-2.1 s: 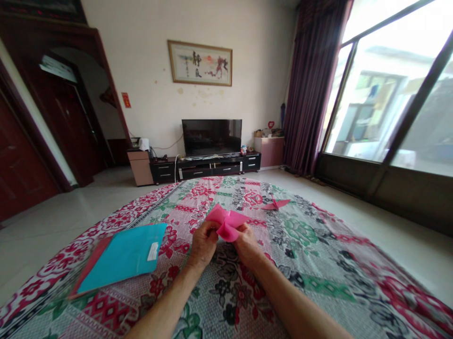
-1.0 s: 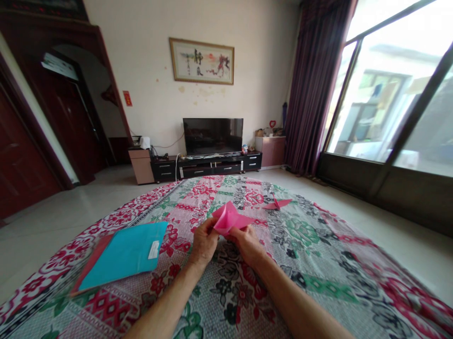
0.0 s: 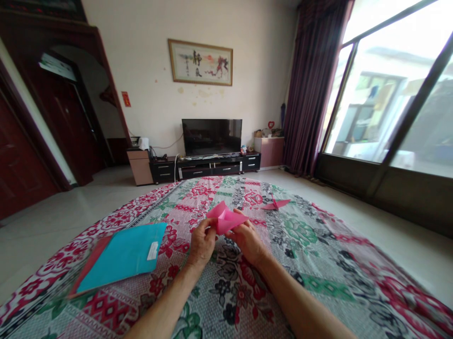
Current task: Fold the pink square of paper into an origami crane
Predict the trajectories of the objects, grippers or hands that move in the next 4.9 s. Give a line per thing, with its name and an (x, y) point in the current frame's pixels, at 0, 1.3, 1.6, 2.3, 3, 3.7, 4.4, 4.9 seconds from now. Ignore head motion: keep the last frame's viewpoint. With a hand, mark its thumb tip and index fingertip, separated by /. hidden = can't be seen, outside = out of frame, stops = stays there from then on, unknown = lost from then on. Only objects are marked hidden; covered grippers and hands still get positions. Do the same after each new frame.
left hand: (216, 225)/(220, 223) (226, 236)/(228, 222) (225, 227)/(225, 226) (220, 224)/(221, 230) (231, 236)/(229, 227) (224, 231)/(227, 229) (222, 236)/(234, 231) (218, 233)/(229, 229)

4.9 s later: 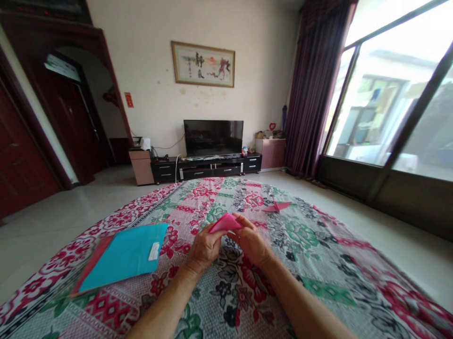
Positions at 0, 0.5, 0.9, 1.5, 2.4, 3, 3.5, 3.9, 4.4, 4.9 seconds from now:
pink square of origami paper: (227, 223) (225, 222) (217, 221) (217, 221) (223, 224) (224, 224) (229, 224) (229, 224) (229, 222) (226, 222)
left hand: (219, 235)/(230, 231) (219, 234)/(229, 229) (214, 233)/(223, 232) (213, 234)/(223, 235) (214, 240)/(225, 245) (216, 240)/(226, 242) (217, 238)/(227, 241) (220, 231)/(219, 227) (222, 229)/(222, 222) (218, 229)/(219, 229)
right hand: (239, 230)/(234, 216) (232, 227)/(235, 218) (226, 233)/(227, 233) (227, 231)/(228, 232) (233, 226)/(232, 219) (232, 227)/(229, 222) (237, 224)/(231, 226) (237, 228)/(231, 225) (237, 229)/(231, 224) (234, 229)/(231, 218)

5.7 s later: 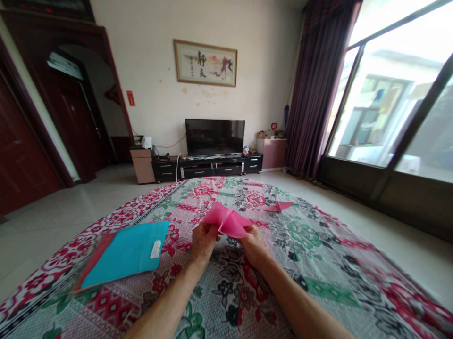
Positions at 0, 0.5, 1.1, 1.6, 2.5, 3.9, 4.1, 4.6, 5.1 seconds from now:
pink square of origami paper: (227, 220) (228, 220) (230, 222) (232, 222) (234, 228) (237, 225) (232, 220) (230, 217) (229, 216)
left hand: (218, 224)/(218, 225) (218, 223)/(219, 227) (221, 224)/(222, 227) (226, 227)/(229, 225) (228, 229)/(232, 226) (230, 231)/(231, 230) (227, 227)/(228, 231) stops
right hand: (231, 228)/(228, 225) (234, 227)/(233, 222) (236, 227)/(233, 222) (236, 225)/(232, 220) (235, 229)/(232, 226) (234, 230)/(230, 232) (236, 230)/(234, 234) (233, 231)/(233, 235) (232, 228)/(229, 235)

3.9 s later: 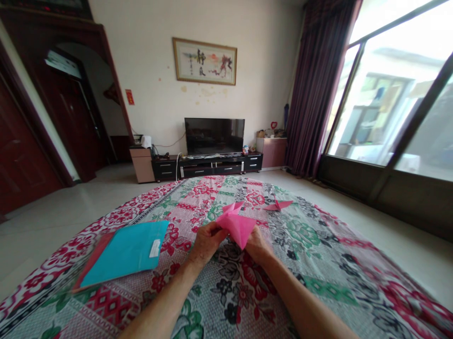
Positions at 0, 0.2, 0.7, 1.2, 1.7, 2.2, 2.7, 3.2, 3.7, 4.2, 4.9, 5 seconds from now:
pink square of origami paper: (236, 224) (232, 219) (229, 216) (228, 215) (229, 213) (228, 212) (236, 218) (233, 217) stops
left hand: (229, 230)/(230, 229) (226, 226)/(227, 230) (224, 224)/(225, 227) (226, 226)/(227, 227) (225, 225)/(228, 229) (225, 224)/(228, 227) (228, 226)/(228, 228) (227, 225)/(226, 230) (222, 223)/(223, 223) stops

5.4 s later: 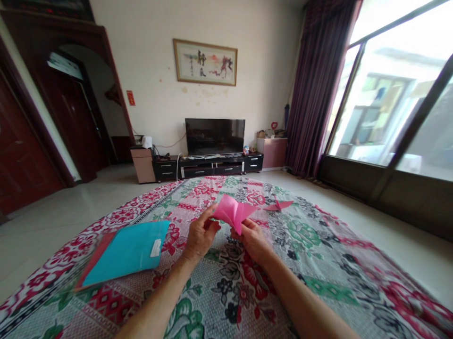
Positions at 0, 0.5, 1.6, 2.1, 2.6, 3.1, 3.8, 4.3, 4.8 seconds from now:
pink square of origami paper: (233, 213) (235, 215) (235, 213) (236, 215) (234, 221) (233, 223) (240, 213) (230, 213) (229, 214)
left hand: (219, 223)/(218, 207) (225, 228)/(231, 224) (226, 223)/(226, 224) (227, 225)/(225, 223) (215, 227)/(223, 213) (217, 227)/(221, 211) (230, 233)/(231, 230) (227, 225)/(230, 226) (226, 223)/(226, 227)
right hand: (234, 224)/(232, 222) (237, 226)/(235, 224) (234, 227)/(233, 227) (234, 229)/(232, 227) (234, 227)/(235, 229) (233, 230)/(231, 228) (241, 225)/(239, 230) (235, 225)/(232, 229) unknown

